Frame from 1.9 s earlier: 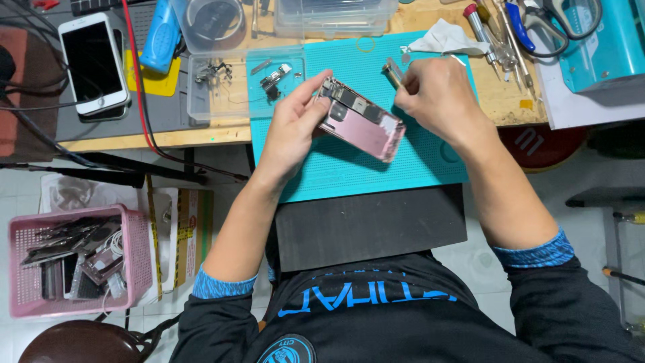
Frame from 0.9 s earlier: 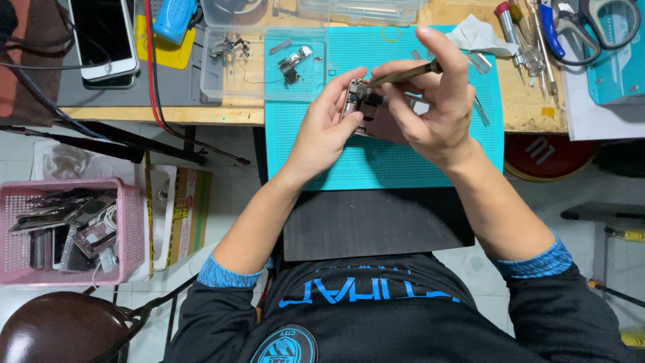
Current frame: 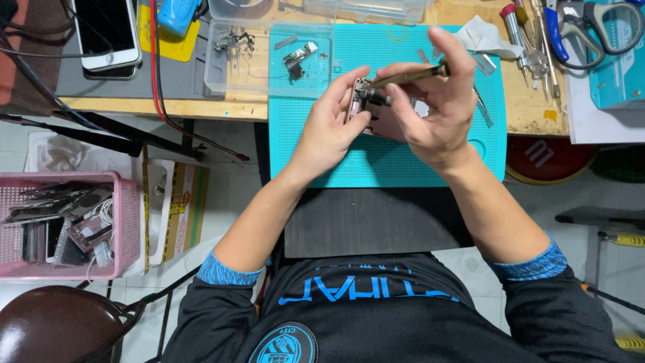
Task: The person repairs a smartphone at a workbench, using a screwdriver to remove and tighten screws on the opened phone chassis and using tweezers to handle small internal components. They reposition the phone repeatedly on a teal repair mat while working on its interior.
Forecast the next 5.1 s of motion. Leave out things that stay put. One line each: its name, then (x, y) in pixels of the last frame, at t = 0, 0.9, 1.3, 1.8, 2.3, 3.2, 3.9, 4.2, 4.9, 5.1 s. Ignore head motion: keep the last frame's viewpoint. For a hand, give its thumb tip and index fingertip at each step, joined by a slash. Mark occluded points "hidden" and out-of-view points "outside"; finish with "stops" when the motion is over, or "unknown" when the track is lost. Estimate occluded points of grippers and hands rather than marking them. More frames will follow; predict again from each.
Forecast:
opened pink phone chassis: (388, 114) (390, 118) (397, 123) (394, 121) (383, 123) (385, 122) (338, 116) (314, 112) (412, 111) (413, 110)
bronze precision screwdriver: (407, 76) (412, 70) (413, 56) (402, 67) (392, 105) (391, 103) (244, 24) (221, 49) (444, 83) (445, 81)
left hand: (368, 117)/(370, 70) (361, 97)/(372, 76) (370, 106)/(382, 81) (374, 116)/(374, 73) (372, 129)/(369, 74) (367, 122)/(367, 74) (301, 107)/(303, 68) (278, 105)/(282, 69) (377, 103)/(388, 63) (378, 109)/(386, 63)
right hand: (390, 88)/(435, 38) (398, 79)/(406, 67) (410, 62)/(414, 47) (406, 81)/(401, 70) (375, 108)/(376, 95) (376, 109)/(379, 98) (244, 37)/(238, 22) (232, 54)/(214, 43) (426, 95)/(421, 84) (425, 92)/(420, 81)

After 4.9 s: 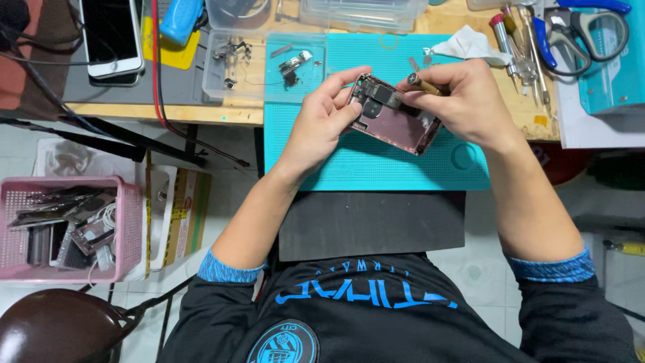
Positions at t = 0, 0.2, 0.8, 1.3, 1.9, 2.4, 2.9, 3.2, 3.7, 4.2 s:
opened pink phone chassis: (395, 114) (396, 113) (379, 106) (386, 89) (370, 92) (358, 71) (354, 69) (351, 70) (351, 76) (350, 79)
bronze precision screwdriver: (426, 87) (427, 84) (444, 63) (444, 53) (372, 58) (351, 34) (337, 33) (335, 32) (335, 35) (335, 39)
left hand: (361, 106)/(371, 67) (361, 111)/(368, 67) (356, 131)/(342, 69) (365, 119)/(350, 45) (355, 122)/(340, 40) (340, 97)/(323, 19) (335, 93)/(320, 20) (338, 94)/(321, 21) (341, 100)/(319, 26) (339, 101)/(323, 69)
right hand: (409, 98)/(404, 88) (408, 95)/(404, 84) (474, 29)/(429, 67) (437, 57)/(426, 56) (362, 76)/(379, 24) (342, 52)/(349, 1) (332, 48)/outside (327, 49)/outside (324, 51)/(324, 3) (322, 52)/(324, 6)

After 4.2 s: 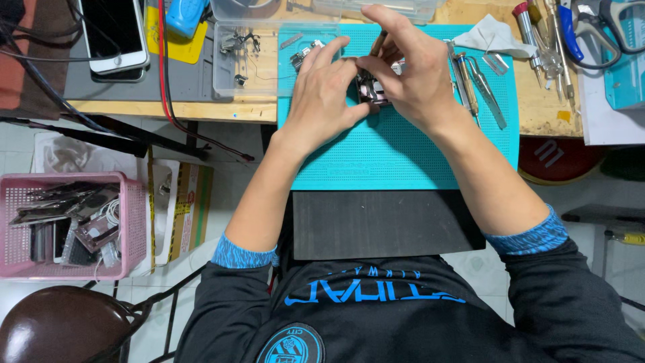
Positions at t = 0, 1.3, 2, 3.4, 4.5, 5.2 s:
left hand: (371, 108)/(357, 75) (374, 116)/(359, 69) (374, 115)/(357, 70) (365, 109)/(364, 56) stops
right hand: (360, 58)/(369, 12) (371, 68)/(367, 27) (368, 65)/(363, 25) (371, 69)/(371, 21) (367, 71)/(365, 15) (364, 72)/(364, 14)

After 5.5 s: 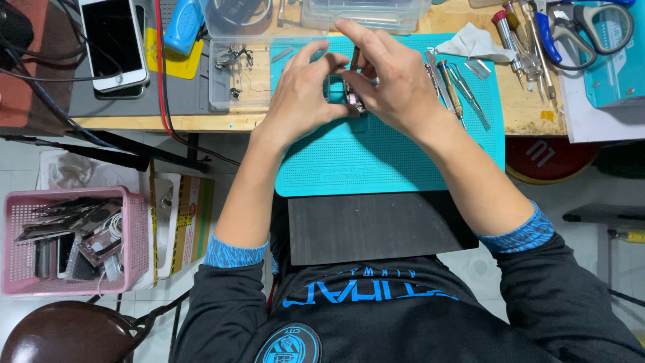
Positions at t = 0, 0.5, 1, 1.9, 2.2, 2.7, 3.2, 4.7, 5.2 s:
opened pink phone chassis: (367, 90) (367, 88) (366, 89) (380, 91) (381, 89) (394, 89) (387, 68) (373, 112) (373, 112)
bronze precision screwdriver: (354, 61) (354, 61) (357, 58) (379, 41) (388, 28) (403, 60) (420, 36) (442, 78) (441, 75)
left hand: (353, 111)/(346, 63) (352, 112)/(345, 63) (353, 111)/(343, 60) (342, 100)/(337, 77) (354, 113)/(346, 70) (367, 114)/(370, 47) (366, 68)/(365, 38) (388, 102)/(384, 74) (390, 100)/(385, 79)
right hand: (347, 74)/(341, 18) (346, 75)/(341, 22) (346, 73)/(344, 19) (366, 60)/outside (377, 42)/(382, 22) (398, 70)/(399, 59) (401, 48)/(402, 39) (427, 87)/(469, 44) (426, 83)/(464, 46)

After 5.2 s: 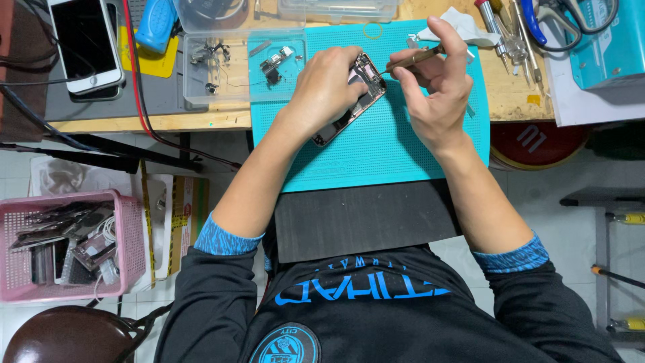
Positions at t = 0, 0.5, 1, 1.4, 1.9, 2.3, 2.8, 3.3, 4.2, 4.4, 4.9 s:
bronze precision screwdriver: (413, 59) (411, 57) (414, 55) (416, 54) (424, 55) (425, 57) (424, 58) (424, 52) (413, 48) stops
left hand: (365, 88)/(360, 67) (363, 87)/(360, 64) (363, 88)/(354, 60) (363, 93)/(353, 79) (374, 69)/(367, 73) (377, 67)/(372, 67) (370, 73)/(370, 64) (374, 78)/(369, 73) stops
right hand: (400, 68)/(433, 28) (398, 67)/(432, 25) (401, 64)/(438, 19) (402, 64)/(439, 18) (407, 63)/(448, 17) (408, 64)/(450, 18) (404, 62)/(447, 14) (405, 62)/(441, 10) (399, 58)/(422, 6) stops

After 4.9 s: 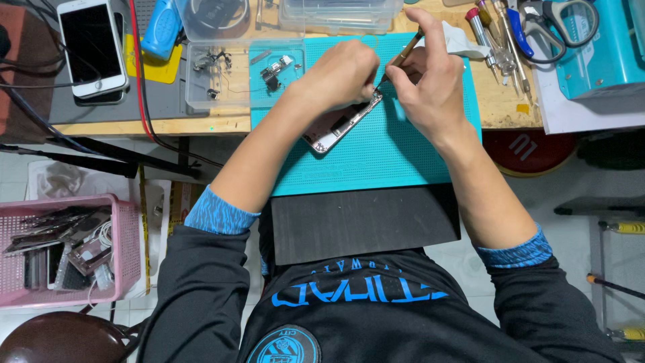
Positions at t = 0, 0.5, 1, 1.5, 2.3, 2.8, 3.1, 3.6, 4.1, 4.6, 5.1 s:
opened pink phone chassis: (342, 117) (341, 116) (339, 115) (340, 116) (337, 102) (337, 102) (339, 103) (350, 101) (354, 99) (357, 103) (355, 105)
bronze precision screwdriver: (402, 56) (402, 56) (401, 56) (403, 54) (368, 23) (360, 9) (398, 27) (409, 42) (419, 38) (404, 48) (390, 49)
left hand: (368, 86)/(366, 81) (367, 88)/(364, 82) (366, 89)/(360, 82) (368, 90)/(361, 82) (273, 48)/(261, 47) (243, 44)/(234, 44) (336, 84)/(327, 67) (365, 113)/(347, 71) (368, 122)/(370, 64) (369, 127)/(368, 72) (369, 127)/(366, 80)
right hand: (390, 65)/(413, 15) (389, 66)/(413, 14) (388, 67)/(410, 16) (390, 67)/(412, 15) (358, 41)/outside (358, 31)/outside (386, 40)/(394, 22) (395, 51)/(401, 42) (408, 51)/(443, 3) (399, 59)/(416, 12) (379, 63)/(390, 18)

